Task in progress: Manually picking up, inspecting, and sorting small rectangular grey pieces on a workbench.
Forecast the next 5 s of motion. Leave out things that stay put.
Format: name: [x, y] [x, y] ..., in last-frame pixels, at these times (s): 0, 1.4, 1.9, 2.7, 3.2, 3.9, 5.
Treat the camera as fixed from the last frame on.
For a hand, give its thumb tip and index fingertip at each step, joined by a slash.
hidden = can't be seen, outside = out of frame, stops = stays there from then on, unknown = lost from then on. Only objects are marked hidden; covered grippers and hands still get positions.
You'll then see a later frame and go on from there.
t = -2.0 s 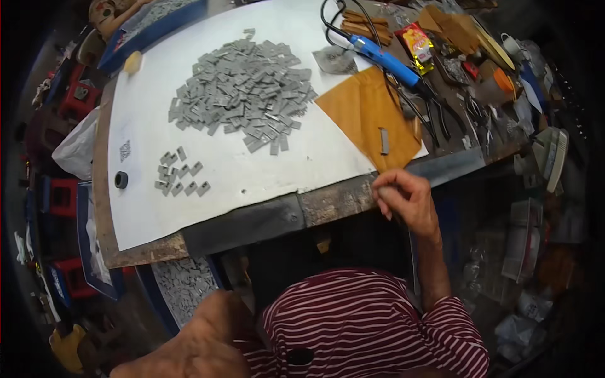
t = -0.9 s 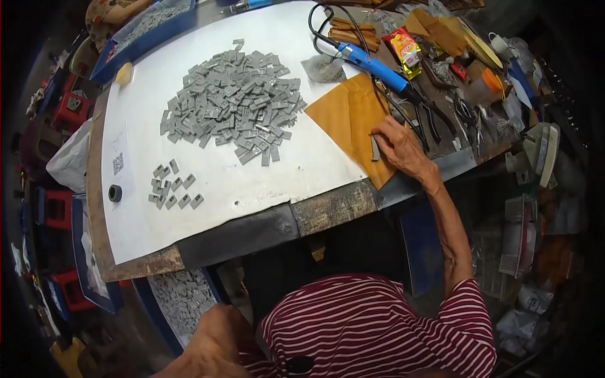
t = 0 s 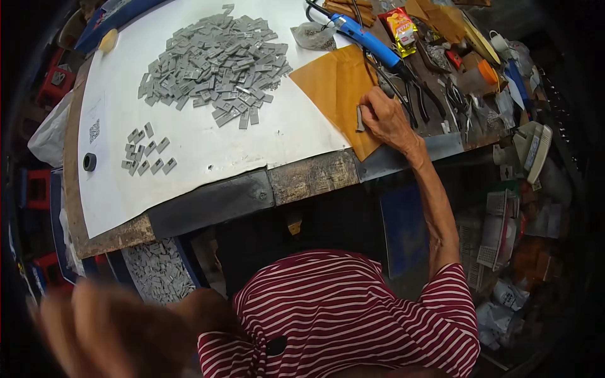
grey rectangular piece: [244, 122] [244, 122] [248, 128] [253, 135] [283, 136] [301, 146] [299, 153]
small dark metal insert: hidden [373, 106] [320, 135] [305, 142] [300, 142] [308, 145] [302, 150]
right hand: [366, 107]/[367, 102] [381, 111]/[381, 107] [327, 139]/[329, 138] [312, 145]/[313, 143] [307, 144]/[306, 146] [313, 142]/[313, 149] [306, 149]/[308, 147]

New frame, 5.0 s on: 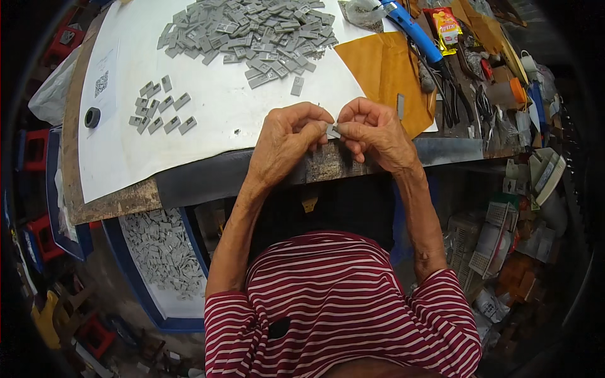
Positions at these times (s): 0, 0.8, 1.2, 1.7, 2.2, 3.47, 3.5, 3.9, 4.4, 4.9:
grey rectangular piece: [333, 131] [333, 130] [309, 132] [215, 128] [185, 127] [179, 122] stops
grey rectangular piece: [297, 86] [297, 86] [297, 86] [297, 86] [297, 86] [299, 82] [301, 81] [297, 95] [295, 99] [293, 98]
left hand: [323, 125]/[331, 124] [326, 136]/[331, 121] [297, 139]/[301, 126] [215, 136]/[208, 129] [184, 134]/[178, 126] [294, 93]/[288, 87] [299, 91]/[291, 84] [293, 97]/[283, 92] [287, 104]/[283, 97] [284, 105]/[286, 95]
right hand: [342, 128]/[342, 126] [345, 125]/[346, 125] [316, 123]/[315, 124] [263, 108]/[256, 112] [336, 112]/[327, 111] [371, 145]/[362, 141] [373, 145]/[364, 142] [404, 127]/[397, 123] [405, 97]/[405, 93] [405, 99]/[403, 94]

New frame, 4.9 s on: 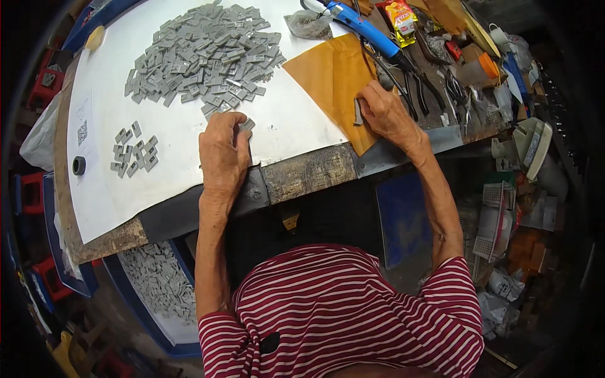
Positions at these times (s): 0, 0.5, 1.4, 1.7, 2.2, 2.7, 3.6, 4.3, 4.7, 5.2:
grey rectangular piece: [247, 126] [245, 122] [268, 130] [270, 135] [269, 136] [270, 138] [274, 144] [278, 137] [225, 147] [156, 177]
small dark metal insert: hidden hidden [313, 117] [292, 130] [284, 134] [279, 134] hidden hidden hidden hidden
left hand: [243, 132]/[242, 123] [243, 130]/[242, 123] [268, 136]/[271, 125] [270, 139]/[274, 128] [273, 143]/[276, 132] [272, 143]/[275, 132] [272, 146]/[276, 137] [279, 143]/[277, 128] [232, 151]/[228, 139] [161, 179]/[155, 175]
right hand: [366, 101]/[363, 97] [366, 100]/[367, 96] [323, 116]/[323, 122] [299, 127]/[302, 134] [290, 130]/[294, 136] [284, 131]/[287, 133] [286, 139]/[287, 140] [288, 128]/[290, 131] [268, 123]/[260, 129] [302, 127]/[293, 128]

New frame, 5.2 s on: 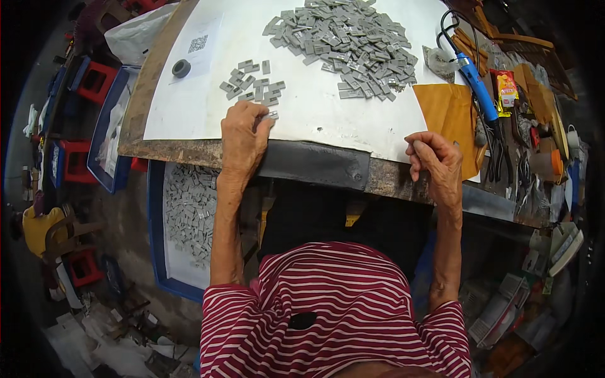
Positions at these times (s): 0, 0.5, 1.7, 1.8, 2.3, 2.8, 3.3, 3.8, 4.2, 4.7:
grey rectangular piece: hidden hidden hidden hidden hidden [350, 82] [395, 105] [405, 136] [406, 139] [406, 145]
small dark metal insert: hidden hidden hidden hidden hidden hidden hidden [442, 146] [415, 145] [409, 145]
left hand: [269, 121]/[265, 114] [262, 118]/[257, 112] [340, 89]/[349, 81] [342, 89]/[350, 82] [345, 94]/[348, 85] [349, 87]/[351, 78] [386, 103]/[389, 96] [398, 133]/[402, 133] [399, 138]/[405, 137] [398, 143]/[405, 142]
right hand: [417, 143]/[408, 140] [432, 156]/[422, 153] [452, 163]/[445, 160] [458, 160]/[453, 157] [461, 147]/[461, 142] [459, 146]/[460, 142] [461, 147]/[464, 144] [448, 148]/[445, 149] [421, 144]/[419, 147] [415, 146]/[415, 148]

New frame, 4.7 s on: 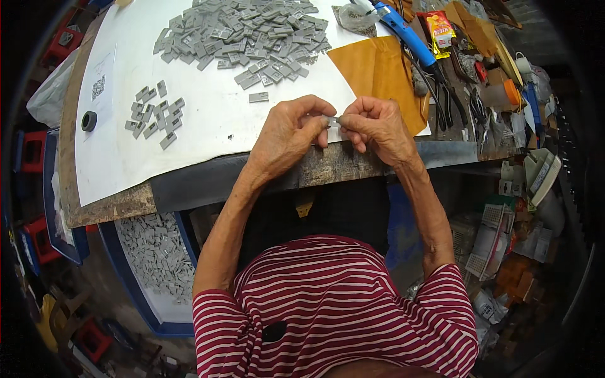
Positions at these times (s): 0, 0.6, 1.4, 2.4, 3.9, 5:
grey rectangular piece: [332, 122] [331, 126] [331, 117] [188, 132] stops
left hand: [322, 122]/[331, 118] [326, 123]/[335, 117] [325, 125]/[326, 110] [187, 137]/[184, 132] [255, 103]/[252, 98] [254, 104]/[256, 94]
right hand: [343, 119]/[345, 121] [338, 124]/[338, 124] [342, 110]/[337, 112] [351, 121]/[344, 126] [398, 102]/[398, 98] [398, 103]/[399, 98]

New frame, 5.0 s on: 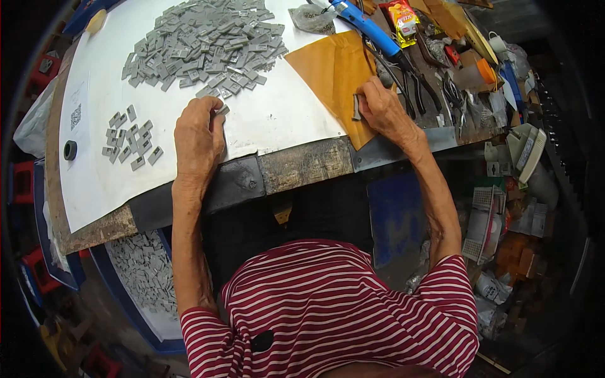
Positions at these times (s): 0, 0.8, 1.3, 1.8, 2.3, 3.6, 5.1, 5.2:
grey rectangular piece: [222, 111] [222, 108] [262, 112] [274, 120] [281, 128] [279, 124] hidden hidden
small dark metal insert: hidden hidden [349, 95] [287, 119] [287, 124] hidden hidden hidden
left hand: [217, 117]/[218, 107] [217, 115]/[217, 103] [258, 118]/[260, 109] [269, 127]/[272, 117] [273, 131]/[280, 123] [278, 133]/[274, 118] [173, 126]/[171, 117] [201, 108]/[201, 97]
right hand: [364, 97]/[363, 91] [368, 93]/[368, 91] [354, 91]/[352, 99] [295, 113]/[295, 123] [292, 117]/[294, 124] [287, 115]/[288, 119] [312, 125]/[304, 131] [313, 130]/[305, 135]

